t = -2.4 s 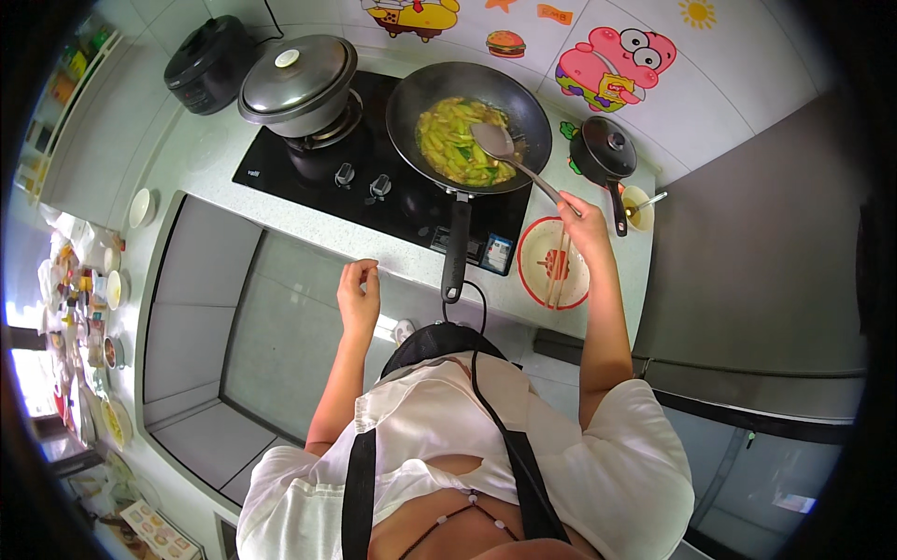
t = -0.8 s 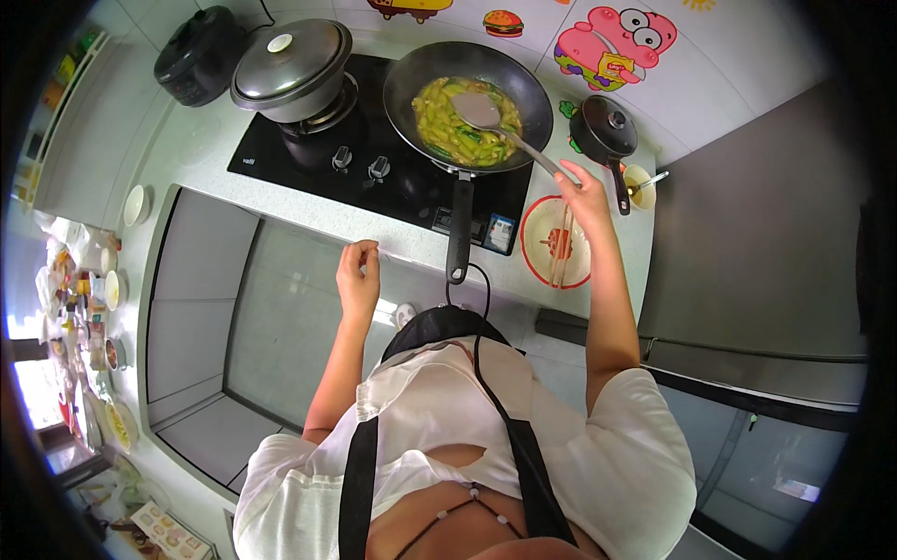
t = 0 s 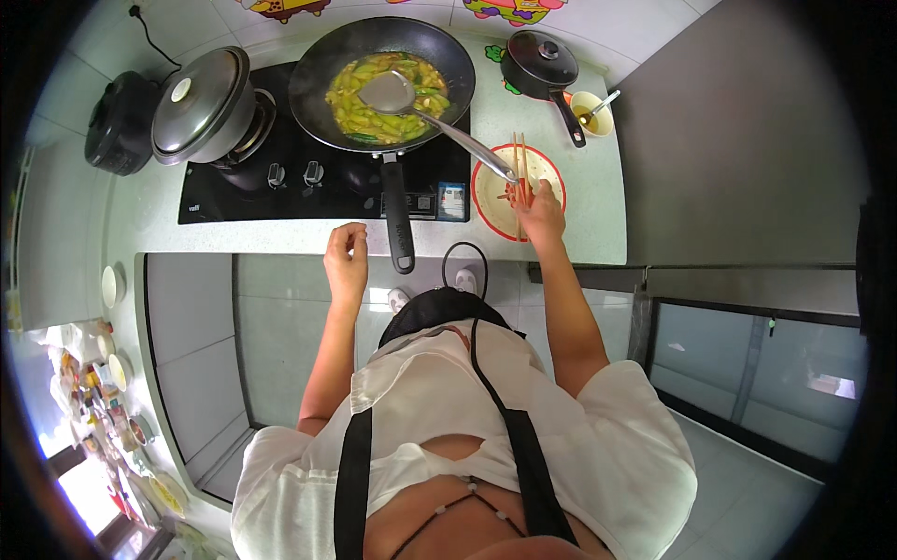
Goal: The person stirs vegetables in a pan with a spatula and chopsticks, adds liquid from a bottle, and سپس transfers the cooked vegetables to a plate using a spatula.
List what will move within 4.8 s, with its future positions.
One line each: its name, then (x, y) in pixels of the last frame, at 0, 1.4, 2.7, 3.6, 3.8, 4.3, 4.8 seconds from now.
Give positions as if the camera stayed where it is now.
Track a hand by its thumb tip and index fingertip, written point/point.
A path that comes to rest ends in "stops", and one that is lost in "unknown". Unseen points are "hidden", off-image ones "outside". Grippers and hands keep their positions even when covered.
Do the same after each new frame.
metal spatula: (439, 125) (439, 125) (439, 125) (445, 98) (474, 83) (471, 54) (429, 42)
pair of wooden chopsticks: (520, 175) (691, 147) (483, 62) (419, 93) (430, 63) (407, 31) (399, 30)
red-rimmed bowl with a cake picture: (517, 192) (592, 157) (277, 230) (274, 224) (276, 228) (280, 238) (277, 240)
left hand: (360, 234)/(360, 230) (511, 211)/(499, 196) (243, 289)/(246, 271) (247, 271)/(253, 255) (252, 272)/(256, 257) (259, 284)/(263, 270) (258, 287)/(262, 272)
right hand: (521, 203)/(542, 188) (623, 165)/(624, 161) (528, 133)/(513, 128) (513, 109)/(517, 99) (546, 62)/(545, 55) (506, 10)/(504, 2) (497, 13)/(492, 2)

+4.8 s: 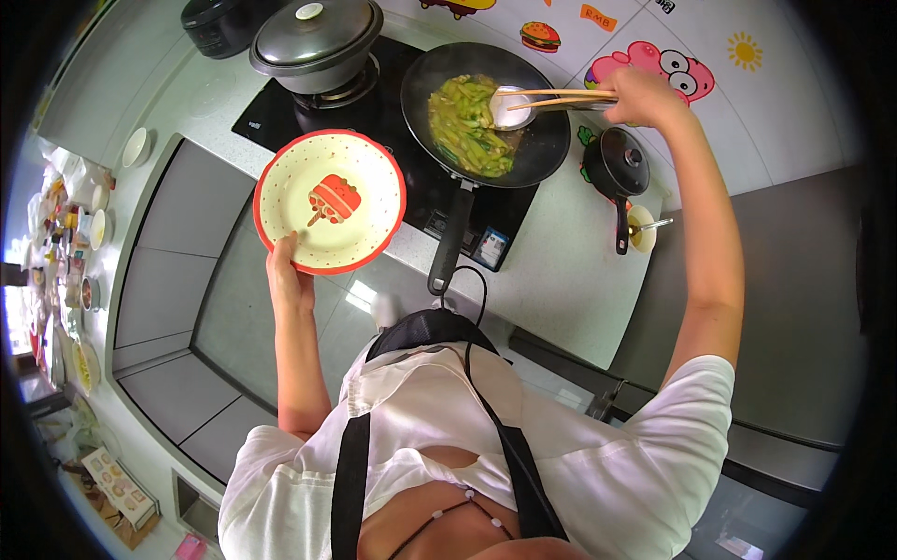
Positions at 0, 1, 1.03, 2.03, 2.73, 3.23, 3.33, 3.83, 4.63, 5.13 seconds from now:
metal spatula: (554, 108) (575, 125) (576, 127) (580, 132) (508, 135) (533, 175) (539, 182) (557, 171) (444, 184) (521, 132)
pair of wooden chopsticks: (558, 98) (571, 95) (571, 98) (580, 113) (528, 124) (559, 175) (564, 180) (606, 184) (485, 288) (614, 180)
red-rimmed bowl with a cake picture: (329, 202) (331, 203) (331, 202) (336, 198) (335, 189) (347, 177) (347, 179) (351, 179) (358, 178) (358, 170)
left hand: (290, 235)/(297, 222) (291, 234)/(297, 224) (292, 234)/(298, 224) (297, 228)/(304, 218) (292, 218)/(301, 208) (299, 199)/(314, 191) (299, 199)/(314, 190) (301, 194)/(320, 188) (294, 181)/(325, 179) (295, 177)/(324, 173)
right hand: (621, 117)/(622, 105) (625, 118)/(624, 109) (625, 121)/(625, 112) (638, 129)/(633, 117) (547, 168)/(548, 152) (574, 223)/(578, 204) (580, 229)/(584, 209) (617, 236)/(618, 214) (579, 278)/(551, 240) (633, 227)/(632, 189)

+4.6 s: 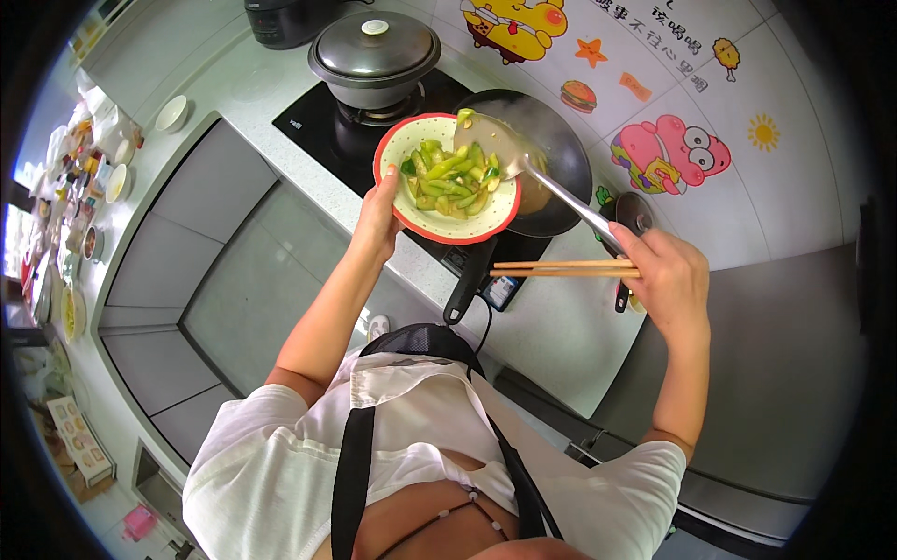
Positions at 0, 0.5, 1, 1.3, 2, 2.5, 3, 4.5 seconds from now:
metal spatula: (551, 185) (588, 164) (594, 209) (563, 201) (546, 181) (589, 197) (574, 192) (607, 206)
pair of wooden chopsticks: (566, 267) (647, 204) (617, 184) (585, 185) (569, 187) (626, 217) (609, 224) (617, 185)
red-rimmed bowl with a cake picture: (447, 179) (444, 174) (414, 174) (412, 172) (427, 163) (444, 172) (460, 175) (442, 168)
left hand: (393, 167)/(411, 175) (390, 165)/(408, 171) (361, 171)/(372, 174) (359, 171)/(369, 172) (375, 159)/(387, 165) (393, 162)/(408, 172) (409, 164)/(423, 172) (391, 166)/(399, 167)
right hand: (632, 263)/(620, 231) (659, 238)/(659, 212) (647, 219)/(641, 208) (598, 225)/(594, 213) (571, 224)/(575, 213) (632, 257)/(635, 241) (644, 258)/(642, 227) (646, 217)/(643, 212)

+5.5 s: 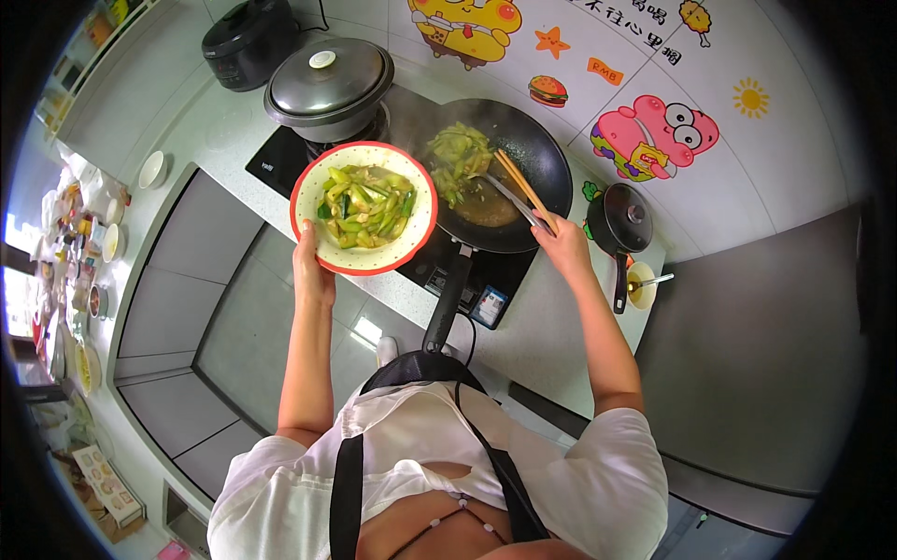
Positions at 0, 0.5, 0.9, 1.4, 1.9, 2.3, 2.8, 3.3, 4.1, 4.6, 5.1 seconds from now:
metal spatula: (503, 190) (539, 204) (551, 185) (482, 209) (524, 167) (564, 222) (523, 210) (503, 184) (546, 206) (497, 220) (566, 267)
pair of wooden chopsticks: (524, 189) (576, 211) (616, 208) (524, 312) (613, 264) (615, 206) (564, 191) (531, 180) (618, 229) (519, 362) (680, 340)
red-rimmed bowl with a cake picture: (364, 207) (379, 208) (390, 210) (399, 210) (401, 208) (380, 212) (353, 213) (354, 211) (389, 215) (405, 218) (424, 247)
left hand: (306, 219)/(324, 214) (317, 213)/(341, 212) (326, 212)/(351, 214) (330, 211)/(356, 214) (331, 212)/(357, 209) (315, 219)/(336, 213) (294, 227)/(311, 220) (294, 223)/(313, 216) (322, 214)/(346, 216) (330, 213)/(358, 214) (342, 258)/(373, 249)
right hand: (535, 230)/(538, 214) (588, 257)/(589, 238) (622, 262)/(623, 238) (594, 300)/(578, 266) (635, 276)/(635, 238) (630, 252)/(625, 235) (579, 235)/(573, 220) (537, 222)/(539, 208) (615, 284)/(617, 256) (607, 342)/(597, 308) (630, 376)/(641, 346)

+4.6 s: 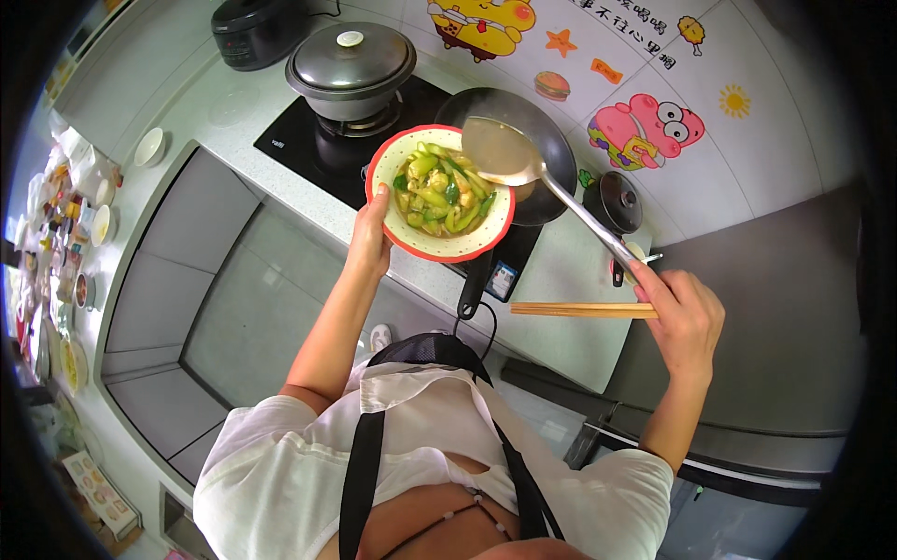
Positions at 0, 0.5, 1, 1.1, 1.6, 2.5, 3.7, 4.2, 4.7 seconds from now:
metal spatula: (563, 196) (595, 239) (620, 311) (616, 312) (598, 317) (584, 307) (593, 274) (553, 246) (542, 257)
pair of wooden chopsticks: (583, 309) (684, 298) (681, 367) (672, 359) (627, 351) (614, 341) (606, 310) (559, 264) (548, 281)
red-rimmed bowl with a cake picture: (440, 193) (472, 224) (533, 295) (535, 293) (525, 286) (528, 277) stops
black wok with a long handle: (510, 155) (510, 155) (510, 155) (510, 155) (510, 155) (510, 155) (542, 228) (552, 278) (560, 286)
left hand: (381, 184)/(400, 187) (411, 226)/(429, 219) (489, 297)/(496, 289) (492, 297)/(497, 293) (499, 284)/(501, 288) (482, 265)/(488, 268) (486, 322)/(481, 322) (506, 360)/(500, 359) (510, 367)/(504, 366)
right hand: (646, 290)/(644, 263) (646, 327)/(653, 303) (653, 392)/(663, 371) (643, 388)/(651, 371) (611, 378)/(620, 370) (600, 367)/(606, 364) (599, 333)/(597, 322) (570, 291)/(575, 272) (567, 299)/(569, 282)

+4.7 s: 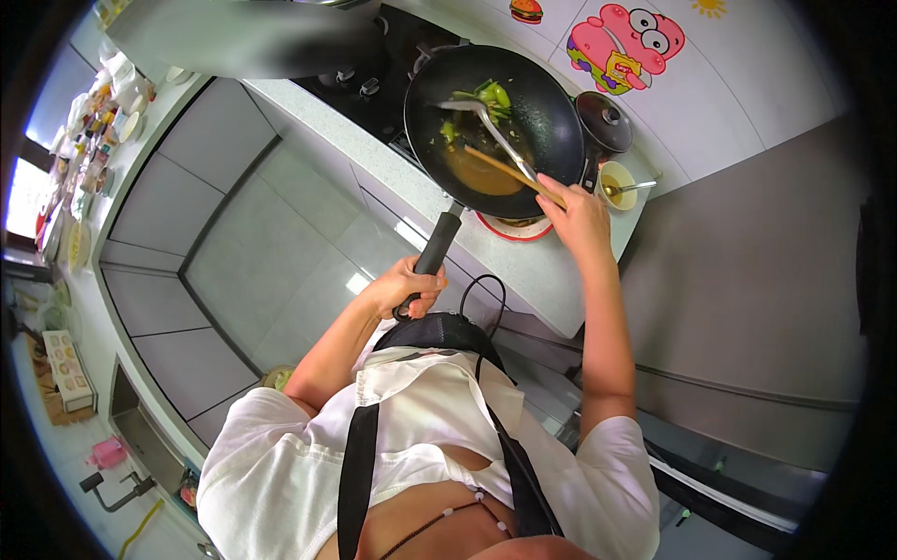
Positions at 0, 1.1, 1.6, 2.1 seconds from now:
metal spatula: (498, 136) (539, 146) (543, 190) (570, 153)
pair of wooden chopsticks: (512, 172) (546, 172) (559, 226) (579, 170)
black wok with a long handle: (493, 132) (496, 124) (497, 118) (498, 107)
left hand: (444, 283)/(438, 281) (425, 265)/(416, 263) (426, 258)/(419, 254) (419, 247)/(412, 242)
right hand: (543, 202)/(545, 179) (566, 209)/(574, 191) (577, 261)/(587, 243) (590, 214)/(602, 201)

